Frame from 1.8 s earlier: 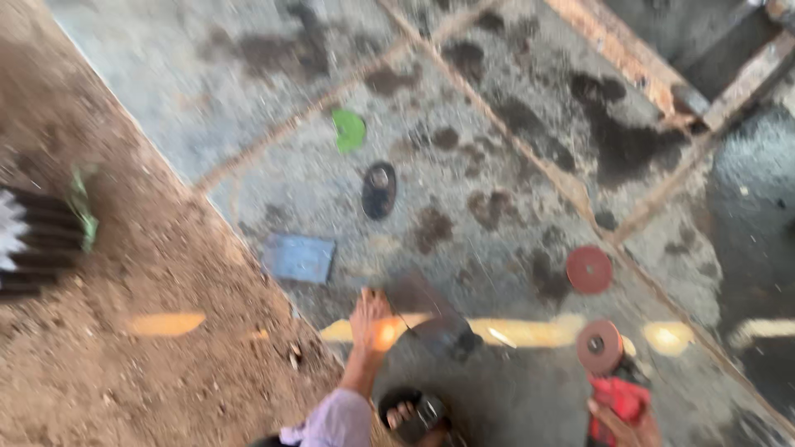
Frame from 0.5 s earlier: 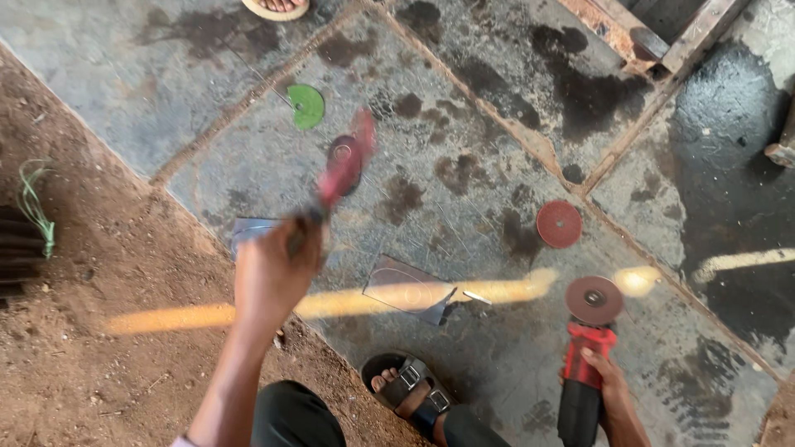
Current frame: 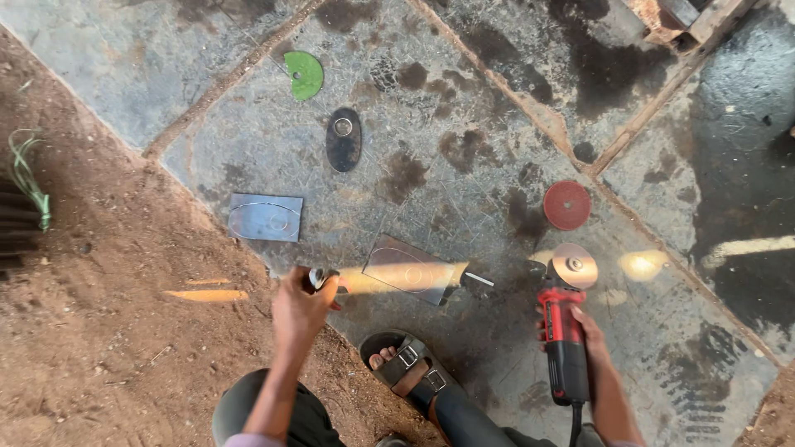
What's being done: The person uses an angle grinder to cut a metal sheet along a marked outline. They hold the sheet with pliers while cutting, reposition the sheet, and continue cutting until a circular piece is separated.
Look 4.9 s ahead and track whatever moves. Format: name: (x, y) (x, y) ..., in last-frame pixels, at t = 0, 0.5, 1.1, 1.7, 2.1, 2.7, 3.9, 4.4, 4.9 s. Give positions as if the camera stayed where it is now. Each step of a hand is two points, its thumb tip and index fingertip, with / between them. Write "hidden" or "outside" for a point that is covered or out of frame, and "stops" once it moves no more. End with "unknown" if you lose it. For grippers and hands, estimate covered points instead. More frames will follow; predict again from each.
red-handled pliers: (320, 283) (330, 295) (327, 331) (351, 310) (350, 314) (355, 316) (362, 308) (371, 308) (370, 304)
left hand: (332, 278)/(313, 275) (335, 285)/(328, 285) (328, 333)/(332, 335) (358, 323)/(359, 330) (356, 327)/(352, 340) (359, 325)/(357, 335) (369, 322)/(361, 328) (376, 330)/(368, 328) (366, 316)/(359, 319)
right hand: (563, 305)/(536, 306) (533, 335)/(568, 323) (427, 307)/(440, 251) (428, 309)/(437, 254) (430, 309)/(438, 255) (426, 310)/(438, 256) (417, 307)/(441, 252) (413, 313)/(440, 258) (416, 316)/(450, 260)

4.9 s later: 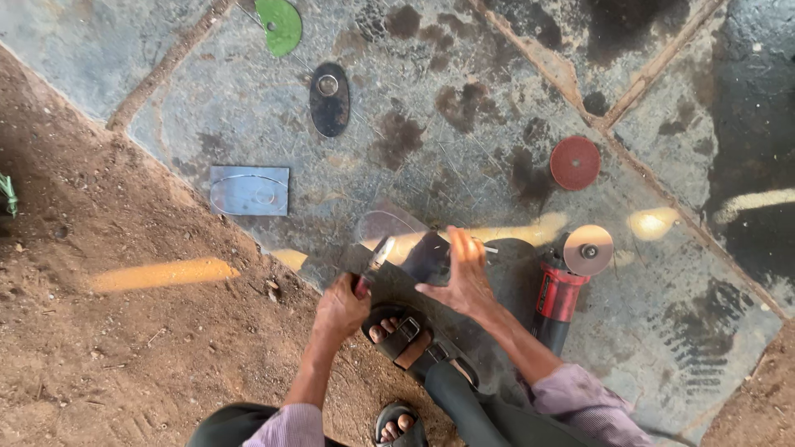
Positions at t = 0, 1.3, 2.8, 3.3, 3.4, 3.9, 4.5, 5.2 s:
red-handled pliers: (369, 273) (374, 256) (369, 263) (346, 303) (337, 308) (297, 324) (235, 336) outside
red and black angle grinder: (562, 293) (563, 290) (555, 277) (543, 272) (538, 265) (508, 236) (458, 206) (374, 146)
dark metal sheet with chalk outline: (402, 242) (410, 229) (404, 229) (373, 263) (361, 268) (321, 284) (271, 301) (0, 425)
left hand: (365, 285)/(358, 289) (379, 268)/(357, 248) (359, 282)/(352, 278) (348, 335)/(335, 325) (340, 341)/(333, 333) (303, 345)/(293, 332) (226, 368)/(225, 364) outside
right hand: (417, 283)/(451, 223) (536, 302)/(551, 294) (544, 278)/(545, 264) (532, 274)/(533, 259) (526, 268)/(527, 254) (489, 243)/(489, 222) (445, 220)/(440, 198) (355, 168)/(357, 142)

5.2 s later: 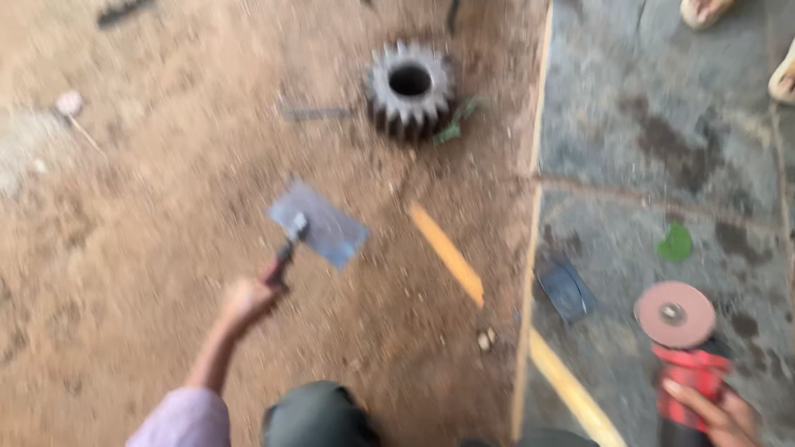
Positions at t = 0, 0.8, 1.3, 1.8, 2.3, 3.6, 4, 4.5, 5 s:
red-handled pliers: (282, 257) (346, 139) (364, 152) (378, 146) (383, 163) (389, 167) stops
red and black angle grinder: (691, 382) (585, 226) (493, 118) (502, 129) (480, 123) (487, 139) stops
dark metal sheet with chalk outline: (319, 223) (380, 117) (390, 129) (397, 120) (405, 135) stops
left hand: (291, 285)/(278, 298) (341, 161)/(332, 168) (364, 163)/(354, 167) (382, 146)/(364, 165) (378, 169)/(367, 178) stops
right hand: (665, 377)/(666, 361) (559, 206)/(562, 206) (482, 121)/(485, 120) (487, 134)/(506, 125) (465, 132)/(483, 125) (471, 149)/(495, 136) stops

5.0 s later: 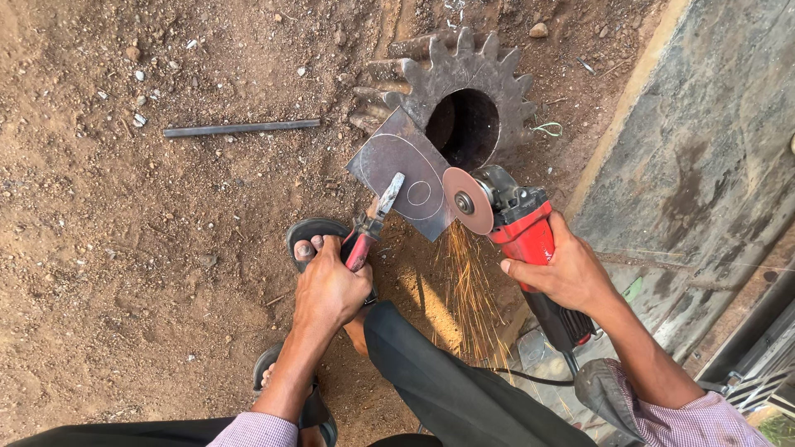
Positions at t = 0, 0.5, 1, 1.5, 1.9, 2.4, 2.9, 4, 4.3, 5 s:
red and black angle grinder: (528, 242) (529, 238) (530, 234) (531, 229) (532, 225) (533, 220) (535, 216) (536, 210) (536, 209) (535, 201)
right hand: (507, 267)/(534, 221) (507, 264)/(538, 220) (508, 260)/(538, 210) (510, 255)/(539, 201) (511, 250)/(542, 199) (512, 247)/(544, 194) (513, 244)/(545, 189) (513, 237)/(548, 181) (514, 237)/(549, 183) (512, 230)/(546, 176)

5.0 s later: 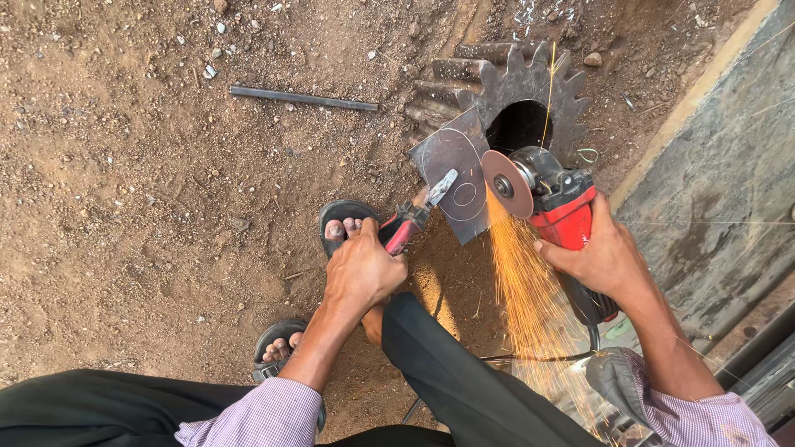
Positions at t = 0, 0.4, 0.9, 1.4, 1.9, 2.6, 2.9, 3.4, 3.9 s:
red and black angle grinder: (565, 222) (565, 221) (566, 220) (566, 217) (565, 215) (564, 210) stops
right hand: (540, 246)/(579, 200) (540, 244)/(579, 197) (542, 241)/(583, 194) (540, 240)/(581, 194) (540, 237)/(579, 187) (539, 233)/(579, 182) stops

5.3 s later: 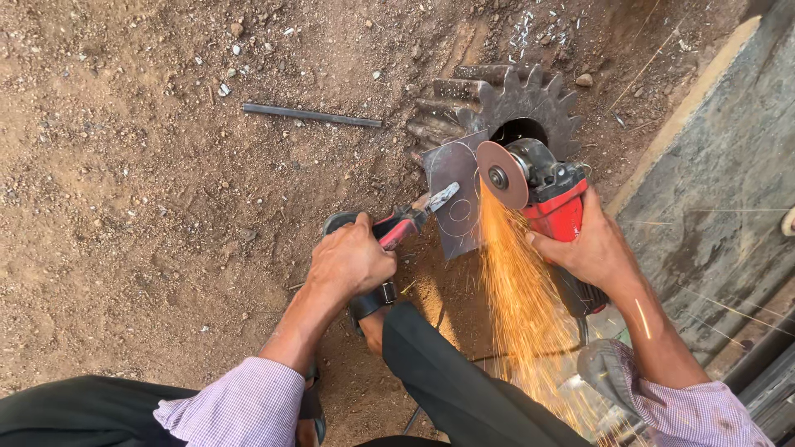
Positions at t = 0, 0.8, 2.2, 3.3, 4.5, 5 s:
red-handled pliers: (412, 221) (411, 216) (408, 210) (408, 201) (407, 196) (407, 194)
red and black angle grinder: (556, 216) (558, 212) (559, 206) stops
left hand: (382, 255)/(362, 233) (379, 246)/(360, 228) (372, 239)/(357, 213) (368, 222)/(355, 211) (363, 217)/(358, 224) (365, 214)/(358, 218)
right hand: (532, 237)/(569, 190) (532, 234)/(573, 187) (533, 228)/(574, 179) (536, 225)/(574, 178) (538, 222)/(579, 174) (537, 222)/(580, 174)

